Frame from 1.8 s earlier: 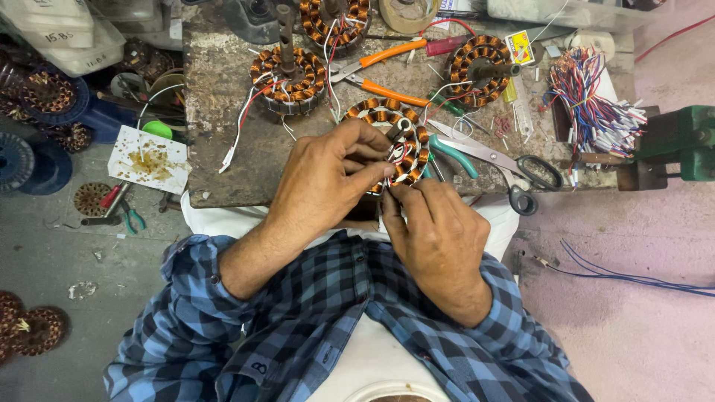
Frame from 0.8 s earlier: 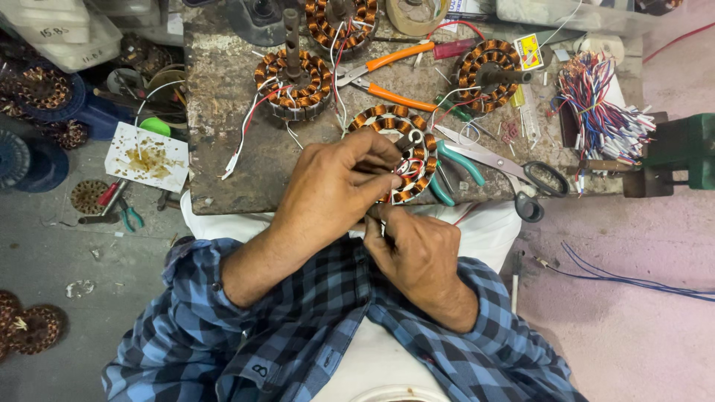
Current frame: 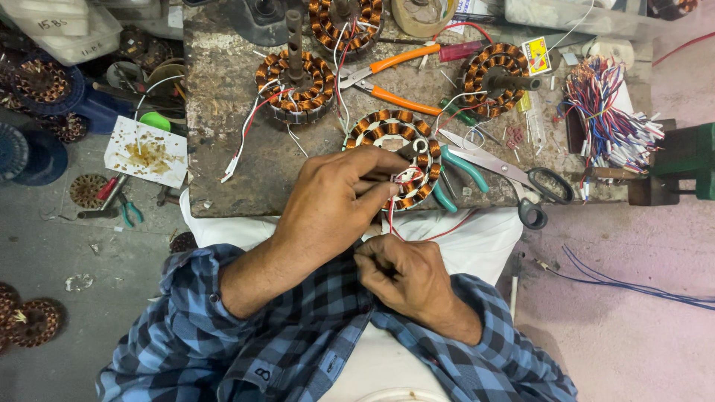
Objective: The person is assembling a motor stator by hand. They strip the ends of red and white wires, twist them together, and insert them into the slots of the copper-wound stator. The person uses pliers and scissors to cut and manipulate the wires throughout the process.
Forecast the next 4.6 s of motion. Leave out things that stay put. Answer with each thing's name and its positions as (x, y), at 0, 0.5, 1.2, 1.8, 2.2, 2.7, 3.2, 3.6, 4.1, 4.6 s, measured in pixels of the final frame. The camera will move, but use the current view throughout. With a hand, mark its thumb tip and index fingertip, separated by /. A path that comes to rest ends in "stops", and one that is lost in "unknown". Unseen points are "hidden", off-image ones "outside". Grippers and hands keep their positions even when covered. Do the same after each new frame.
right hand: (360, 261)/(370, 255) (383, 268)/(392, 261) (392, 239)/(417, 224) (402, 227)/(408, 218) (401, 236)/(416, 234) (407, 228)/(432, 221) (374, 254)/(385, 251) (375, 271)/(388, 268) (387, 277)/(401, 270) (416, 235)/(432, 239)

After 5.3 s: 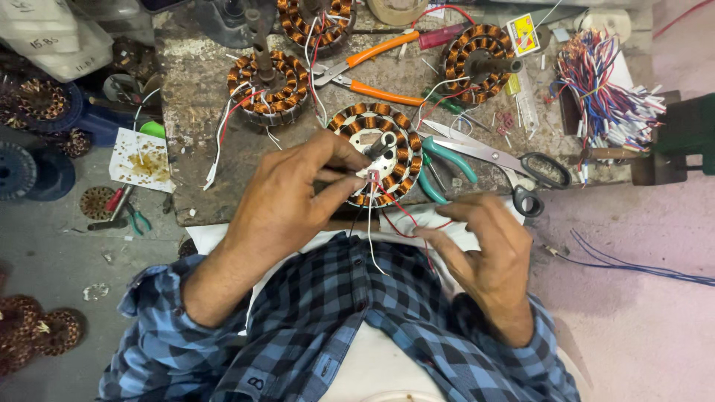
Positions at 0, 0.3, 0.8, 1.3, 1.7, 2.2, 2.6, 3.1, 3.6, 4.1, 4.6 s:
copper-wound stator with lead wires: (373, 153) (369, 153) (364, 154) (364, 154) (361, 151) (353, 153) (354, 154) (356, 154) (359, 152) (349, 155) (358, 153)
left hand: (363, 179)/(356, 162) (362, 172)/(352, 159) (356, 165)/(349, 148) (340, 153)/(348, 139) (347, 163)/(339, 150) (350, 170)/(347, 165) (359, 166)/(351, 165) (350, 164)/(340, 164) (348, 163)/(337, 155) (368, 175)/(365, 157) (357, 174)/(364, 160)
right hand: (412, 235)/(438, 213) (365, 199)/(388, 173) (377, 167)/(381, 154) (374, 165)/(381, 153) (372, 166)/(378, 158) (371, 175)/(376, 166) (371, 173)/(374, 165) (371, 173)/(377, 159) (375, 165)/(383, 154) (382, 186)/(371, 175) (402, 180)/(403, 169)

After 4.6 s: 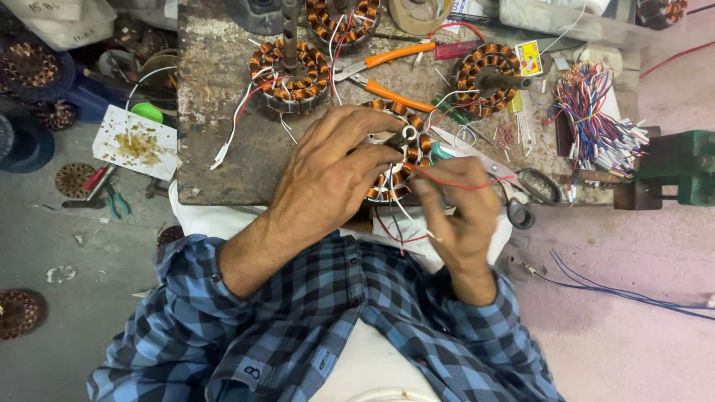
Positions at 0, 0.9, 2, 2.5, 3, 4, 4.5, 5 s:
left hand: (382, 170)/(392, 157) (376, 175)/(392, 156) (374, 175)/(382, 157) (377, 167)/(381, 155) (396, 169)/(396, 157) (418, 151)/(419, 149) (428, 172)/(429, 169) (428, 181)/(422, 177)
right hand: (421, 181)/(425, 170) (384, 193)/(391, 178) (384, 202)/(386, 180) (381, 204)/(381, 179) (381, 207)/(385, 179) (438, 169)/(448, 123) (465, 139)/(448, 147) (445, 186)/(450, 135)

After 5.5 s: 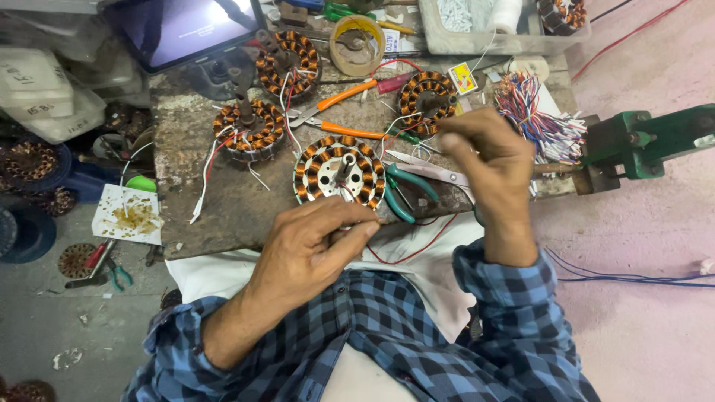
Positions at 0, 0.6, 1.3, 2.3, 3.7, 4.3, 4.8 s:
left hand: (369, 230)/(369, 218) (367, 269)/(367, 213) (323, 236)/(320, 212) (364, 269)/(369, 250) (320, 238)/(315, 234) (341, 249)/(358, 226) (337, 269)/(348, 244)
right hand: (446, 137)/(449, 119) (361, 97)/(367, 98) (432, 45)/(431, 48) (404, 261)/(399, 241) (467, 157)/(474, 147) (448, 124)/(419, 113) (382, 149)/(353, 149)

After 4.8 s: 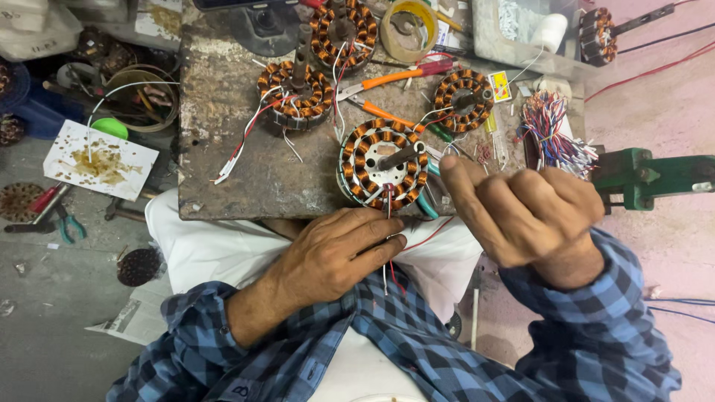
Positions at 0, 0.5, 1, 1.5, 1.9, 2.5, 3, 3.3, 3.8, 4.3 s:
copper-wound stator with lead wires: (383, 164) (383, 164) (383, 164) (385, 172) (385, 179) (391, 182) stops
teal-handled pliers: (430, 194) (430, 194) (430, 194) (430, 194) (430, 194) (430, 194) (440, 193) (477, 214) (461, 212) (449, 211)
left hand: (384, 261)/(400, 237) (383, 260)/(398, 238) (356, 253)/(386, 250) (372, 192)/(390, 186) (396, 191)/(388, 160) (434, 171)/(431, 157) (428, 170)/(421, 162) (427, 169)/(420, 162) (431, 169)/(421, 162) (428, 173)/(428, 159)
right hand: (470, 152)/(447, 148) (448, 148)/(424, 132) (443, 140)/(431, 136) (437, 159)/(427, 147) (433, 183)/(418, 144) (434, 216)/(456, 199) (439, 208)/(456, 195) (493, 231)/(505, 228) (459, 242)/(468, 215) (447, 236)/(469, 218)

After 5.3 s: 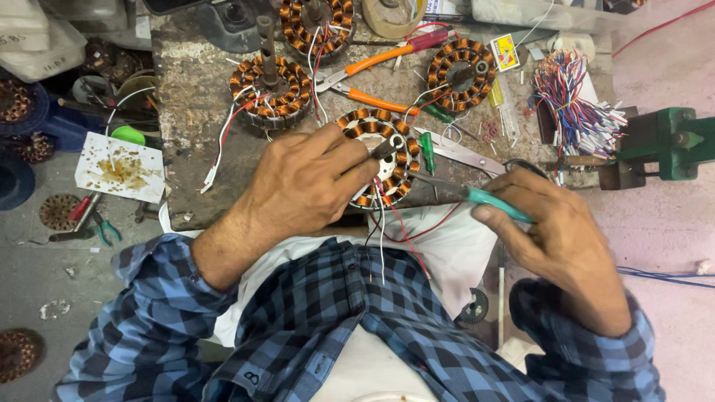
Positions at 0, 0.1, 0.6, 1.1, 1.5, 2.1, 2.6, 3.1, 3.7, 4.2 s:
copper-wound stator with lead wires: (373, 159) (371, 159) (373, 159) (370, 157) (367, 155) stops
teal-handled pliers: (475, 195) (488, 199) (470, 193) (452, 182) (439, 189) stops
left hand: (360, 176)/(368, 162) (362, 170)/(365, 160) (368, 169)/(360, 163) (362, 171)/(356, 161) (360, 170)/(352, 161) (352, 172)/(355, 162) (352, 173)/(353, 165) (334, 175)/(333, 171) (343, 247)/(341, 241) (364, 289)/(376, 276)
right hand: (479, 215)/(487, 203) (492, 215)/(500, 211) (465, 209)/(477, 192) (433, 186)/(446, 170) (376, 202)/(383, 185) (411, 146)/(419, 129) (409, 131)/(406, 112) (409, 134)/(412, 119) (439, 240)/(443, 242) (397, 281)/(394, 272)

